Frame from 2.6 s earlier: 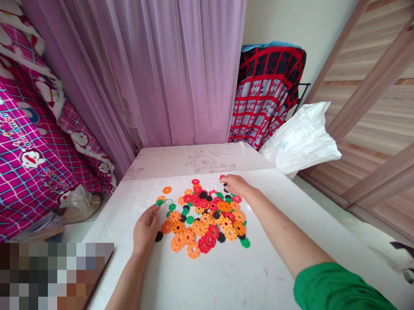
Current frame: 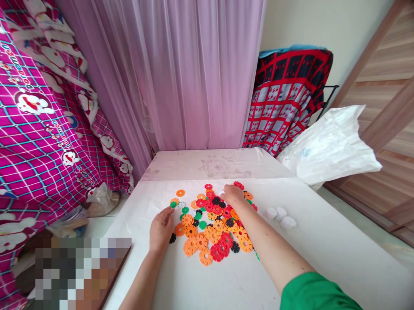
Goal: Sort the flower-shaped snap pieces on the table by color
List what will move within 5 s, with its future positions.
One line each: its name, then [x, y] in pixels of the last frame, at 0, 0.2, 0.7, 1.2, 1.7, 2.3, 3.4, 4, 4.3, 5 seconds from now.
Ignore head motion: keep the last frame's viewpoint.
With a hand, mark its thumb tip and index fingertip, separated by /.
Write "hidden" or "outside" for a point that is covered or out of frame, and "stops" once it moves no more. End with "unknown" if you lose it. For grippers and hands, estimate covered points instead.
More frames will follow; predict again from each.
white flower snap piece: [223, 195] [221, 195] [225, 193] [278, 204] [276, 205] hidden hidden hidden hidden hidden
white flower snap piece: hidden hidden hidden hidden hidden [226, 202] [290, 208] [286, 209] hidden hidden
right hand: [222, 195]/[224, 192] [220, 196]/[222, 192] [225, 193]/[226, 189] [274, 207]/[274, 205] [273, 209]/[270, 204] [227, 204]/[226, 202] [289, 211]/[288, 210] [286, 209]/[280, 203] [253, 202]/[246, 201] [195, 219]/[192, 214]

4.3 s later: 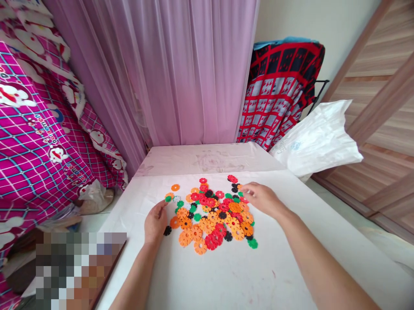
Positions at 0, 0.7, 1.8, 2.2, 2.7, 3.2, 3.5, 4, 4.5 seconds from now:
white flower snap piece: [187, 206] [188, 207] [280, 207] [277, 206] hidden hidden hidden hidden hidden
white flower snap piece: [177, 199] [177, 199] [177, 199] [177, 199] [177, 199] [177, 199] [177, 199] [177, 198] [266, 199]
right hand: [245, 194]/[238, 193] [190, 212]/[187, 208] [278, 210]/[280, 209] [275, 205]/[270, 193] [274, 202]/[266, 197] [267, 197]/[261, 192] [197, 203]/[195, 203] [177, 201]/[179, 197] [261, 199]/[261, 197]

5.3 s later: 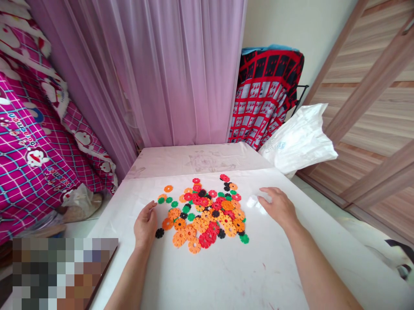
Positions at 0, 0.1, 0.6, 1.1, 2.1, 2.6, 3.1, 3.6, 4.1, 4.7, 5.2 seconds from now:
pile of mixed-color flower snap pieces: [203, 214] [203, 214] [201, 215] [194, 214] [195, 216] [196, 218] [197, 214] [198, 214] [197, 212] [197, 209] [198, 199]
orange flower snap piece: hidden hidden hidden hidden hidden hidden hidden [212, 230] [214, 236] [221, 234] [214, 213]
left hand: [152, 209]/[156, 204] [152, 209]/[156, 204] [165, 212]/[164, 205] [183, 225]/[172, 208] [170, 200]/[161, 190] [184, 193]/[184, 187] [199, 238]/[191, 212] [200, 253]/[200, 235] [204, 245]/[195, 218] [203, 243]/[191, 216] [202, 214]/[196, 199]
right hand: [261, 196]/[260, 190] [269, 195]/[265, 192] [223, 224]/[227, 210] [197, 221]/[195, 206] [220, 177]/[224, 174] [208, 189]/[203, 186] [216, 199]/[209, 195] [213, 235]/[209, 224] [215, 242]/[208, 228] [221, 236]/[218, 231] [212, 218]/[210, 211]

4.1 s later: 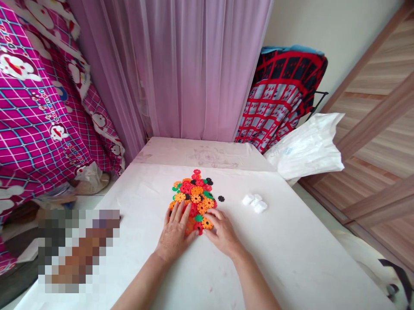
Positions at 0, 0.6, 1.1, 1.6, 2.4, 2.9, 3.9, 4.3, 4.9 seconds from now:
pile of mixed-color flower snap pieces: [195, 199] [195, 197] [197, 189] [196, 187] [193, 187] stops
orange flower snap piece: [208, 223] [214, 222] [210, 204] [213, 208] [195, 212] stops
left hand: [197, 228]/[192, 204] [196, 227]/[188, 203] [199, 203]/[195, 188] [196, 208]/[190, 191] [174, 205]/[179, 199] [181, 206]/[182, 198] [159, 200]/[159, 193] [166, 201]/[169, 195] [167, 201]/[168, 195]
right hand: [207, 228]/[203, 214] [213, 224]/[211, 219] [208, 207]/[207, 201] [212, 208]/[211, 203] [200, 211]/[198, 213] [207, 210]/[204, 214] [204, 199]/[200, 191] [200, 197]/[198, 192] [202, 196]/[203, 189]

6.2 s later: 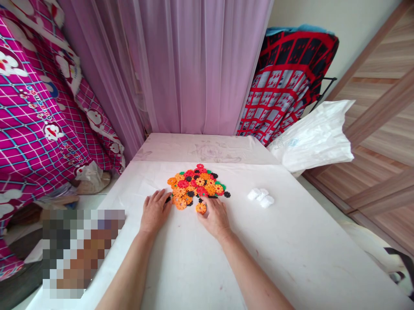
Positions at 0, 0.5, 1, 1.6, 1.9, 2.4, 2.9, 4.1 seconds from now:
orange flower snap piece: hidden [214, 194] [213, 196] [201, 208] [201, 208] [202, 208] [202, 208] hidden
orange flower snap piece: hidden hidden hidden [219, 189] [219, 189] [220, 190] [215, 195] [201, 208]
right hand: [201, 211]/[200, 199] [213, 195]/[213, 194] [211, 198]/[212, 194] [200, 212]/[200, 209] [200, 212]/[200, 209] [220, 192]/[220, 189] [215, 198]/[216, 192] [202, 212]/[201, 205]

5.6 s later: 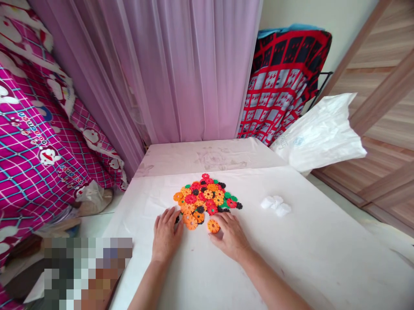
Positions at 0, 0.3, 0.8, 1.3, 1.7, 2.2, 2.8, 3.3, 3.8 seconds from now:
left hand: [180, 220]/[180, 211] [160, 232]/[160, 220] [165, 234]/[167, 225] [177, 225]/[180, 219] [174, 236]/[177, 225] [173, 231]/[174, 222] [172, 226]/[171, 218] [170, 222]/[170, 217] [171, 221]/[171, 216]
right hand: [212, 232]/[210, 219] [213, 231]/[210, 220] [212, 227]/[209, 219] [214, 221]/[210, 215] [217, 221]/[214, 213] [223, 220]/[218, 213] [227, 221]/[222, 212] stops

